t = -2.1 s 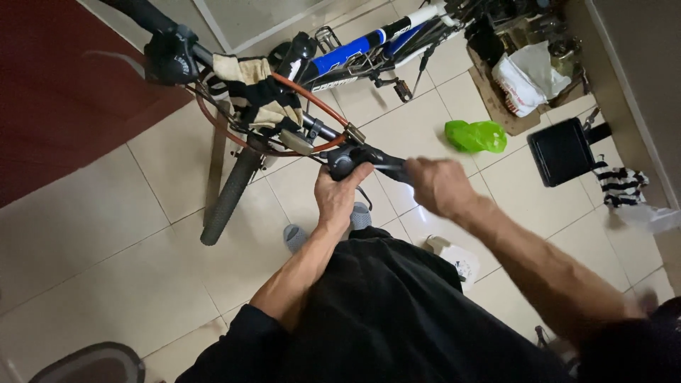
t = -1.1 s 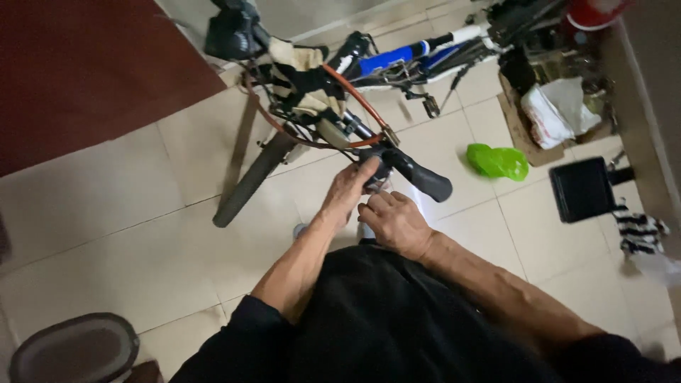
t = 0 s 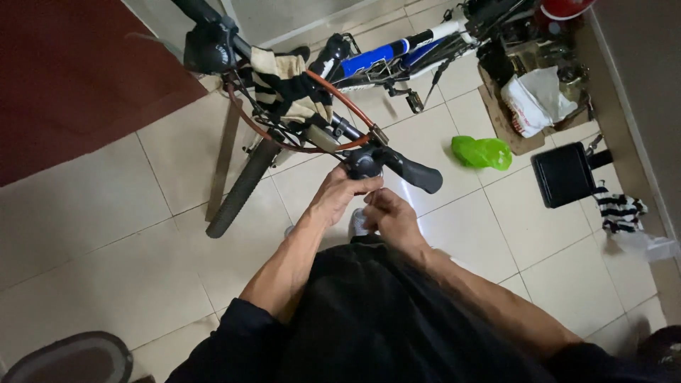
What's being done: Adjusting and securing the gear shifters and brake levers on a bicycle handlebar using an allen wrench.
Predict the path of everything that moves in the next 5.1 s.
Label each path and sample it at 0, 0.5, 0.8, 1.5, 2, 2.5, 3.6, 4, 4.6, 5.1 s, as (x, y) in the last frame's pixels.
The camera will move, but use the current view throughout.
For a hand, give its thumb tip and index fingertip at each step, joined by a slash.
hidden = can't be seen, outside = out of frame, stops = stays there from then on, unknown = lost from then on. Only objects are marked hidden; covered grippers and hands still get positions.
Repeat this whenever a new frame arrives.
silver allen wrench: (373, 196) (389, 189) (399, 182) (404, 177) (407, 169) (405, 167) (383, 191) (372, 192) (381, 179) hidden
left hand: (389, 183)/(374, 172) (389, 181)/(369, 169) (390, 177)/(368, 169) (393, 174)/(368, 167) (394, 172)/(372, 166) (393, 168)/(367, 168) (389, 167)/(372, 172) (381, 171)/(364, 175) stops
right hand: (367, 209)/(364, 203) (394, 203)/(389, 198) (408, 194)/(402, 186) (418, 181)/(408, 178) (423, 177)/(412, 174) (422, 170)/(427, 174) (383, 180)/(383, 204) (372, 182)/(366, 203) (388, 172)/(390, 173) (390, 166)/(393, 168)

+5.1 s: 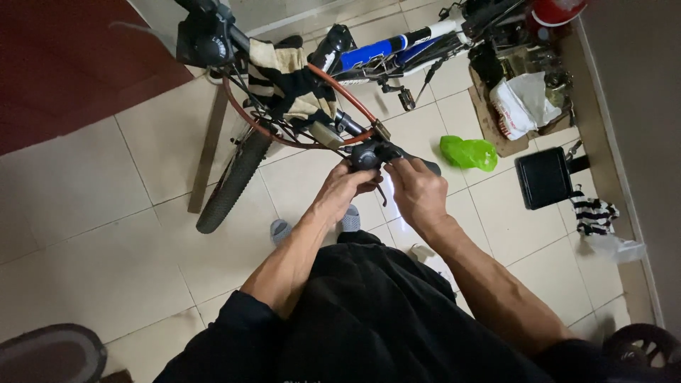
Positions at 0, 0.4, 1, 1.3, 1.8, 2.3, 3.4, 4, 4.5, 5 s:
left hand: (377, 171)/(373, 164) (390, 168)/(371, 162) (395, 167)/(376, 167) (392, 168)/(374, 168) (391, 167)/(373, 166) (383, 175)/(364, 165) (392, 163)/(370, 163) stops
right hand: (389, 165)/(392, 167) (390, 167)/(391, 167) (391, 161)/(393, 167) (391, 164)/(394, 169) (390, 175)/(396, 173) (398, 171)/(392, 167) (396, 169)/(403, 168) (391, 173)/(393, 175) (392, 172)/(396, 179) (396, 176)/(406, 184)

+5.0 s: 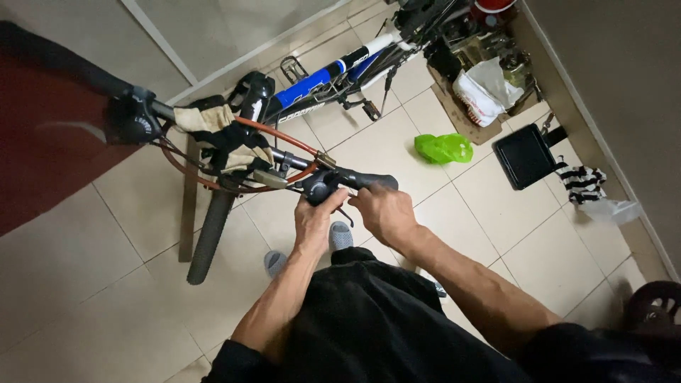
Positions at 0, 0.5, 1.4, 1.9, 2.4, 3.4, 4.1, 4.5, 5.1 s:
blue and white bicycle: (304, 88) (303, 87) (298, 89) (291, 90) (284, 93) (280, 104) (300, 97) stops
silver allen wrench: (350, 196) (348, 193) (338, 198) (333, 197) hidden hidden hidden hidden (319, 206)
left hand: (347, 191)/(330, 191) (348, 187)/(331, 191) (320, 176)/(329, 180) (319, 179)/(330, 185) (322, 178)/(333, 183) (310, 186)/(326, 191) (325, 207)/(326, 222) (328, 207)/(321, 223) (316, 205)/(311, 221)
right hand: (352, 199)/(365, 205) (356, 197)/(360, 202) (342, 203)/(356, 206) (331, 195)/(328, 212) (344, 190)/(339, 204) (318, 212)/(325, 216) (327, 213)/(336, 163) (330, 211)/(338, 165) (321, 209)/(335, 168)

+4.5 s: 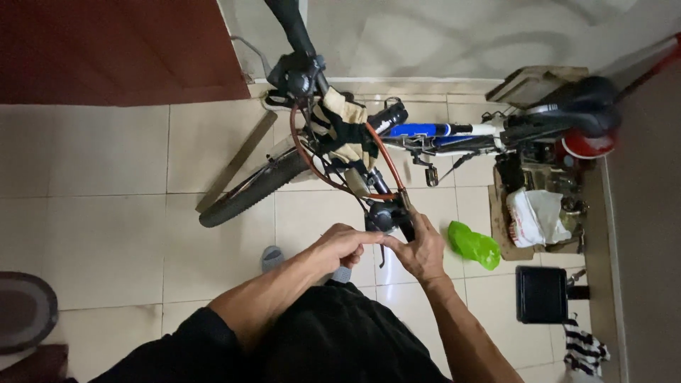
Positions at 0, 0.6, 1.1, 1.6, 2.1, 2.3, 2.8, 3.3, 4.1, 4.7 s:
blue and white bicycle: (415, 132) (415, 130) (416, 133) (413, 132) (418, 128) (416, 130) (413, 133) (396, 133) (409, 130) (424, 132)
silver allen wrench: hidden (376, 229) (375, 237) (292, 222) (228, 240) (224, 248) (191, 287) (167, 311) (170, 299) (172, 304)
black and cream striped cloth: (345, 128) (345, 128) (345, 128) (345, 128) (345, 128) (345, 128) (345, 128) (345, 128) (345, 128) (347, 142)
left hand: (385, 235)/(367, 245) (375, 227)/(362, 238) (381, 237)/(371, 250) (288, 231)/(297, 240) (229, 245)/(239, 251) (226, 252)/(234, 262) (191, 291)/(204, 296) (169, 316)/(183, 320) (169, 303)/(182, 310) (176, 305)/(185, 315)
right hand: (376, 239)/(403, 204) (371, 233)/(402, 206) (372, 252)/(419, 209) (398, 246)/(426, 208) (394, 249)/(424, 205) (387, 258)/(429, 201) (408, 216)/(433, 161) (234, 125)/(229, 30) (226, 101)/(244, 23) (339, 160)/(346, 112)

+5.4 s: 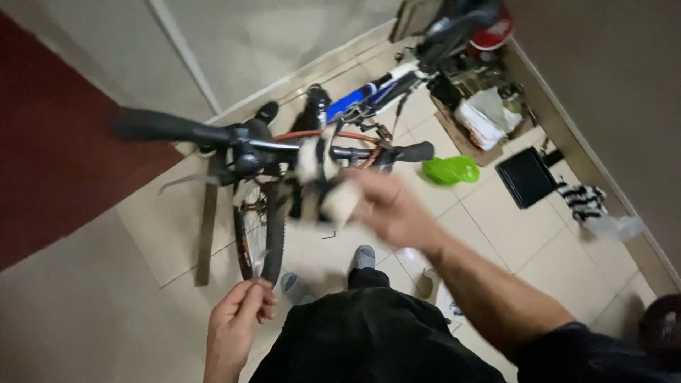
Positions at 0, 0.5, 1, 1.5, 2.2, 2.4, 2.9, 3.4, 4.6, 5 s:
silver allen wrench: (259, 274) (385, 249) (438, 227) (474, 213) (524, 194) (536, 196) (518, 179) (510, 167) (546, 135) (552, 120)
black and cream striped cloth: (320, 186) (443, 229) (469, 213) (444, 225) (543, 199) (562, 195) (540, 184) (545, 175) (572, 129) (571, 124)
left hand: (256, 287)/(272, 287) (387, 256)/(392, 271) (448, 234)/(448, 254) (419, 222)/(424, 238) (524, 202)/(518, 213) (536, 204)/(530, 208) (524, 186)/(522, 193) (523, 165)/(520, 168) (551, 127)/(539, 131) (525, 99)/(517, 98)
right hand: (344, 211)/(332, 208) (447, 233)/(431, 228) (473, 212)/(487, 220) (454, 223)/(462, 230) (547, 195)/(536, 188) (565, 189)/(558, 194) (539, 174)/(529, 174) (552, 163)/(546, 166) (561, 116)/(567, 120) (559, 110)/(562, 112)

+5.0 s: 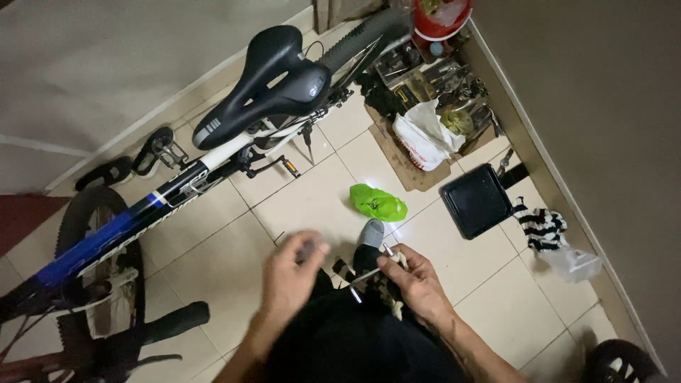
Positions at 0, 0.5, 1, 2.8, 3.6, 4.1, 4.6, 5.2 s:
blue and white bicycle: (106, 236) (106, 236) (113, 237) (114, 221) (101, 231) (107, 229) (104, 232) (152, 220)
silver allen wrench: (364, 277) (428, 242) (397, 249) hidden hidden hidden hidden hidden
black and cream striped cloth: (387, 287) (447, 254) (419, 262) hidden hidden (273, 191) (290, 186) (281, 169)
left hand: (325, 249)/(321, 240) (186, 278)/(126, 289) (190, 324)/(184, 356) outside outside outside outside outside
right hand: (380, 260)/(383, 262) (440, 225)/(447, 233) (407, 229)/(414, 237) unknown

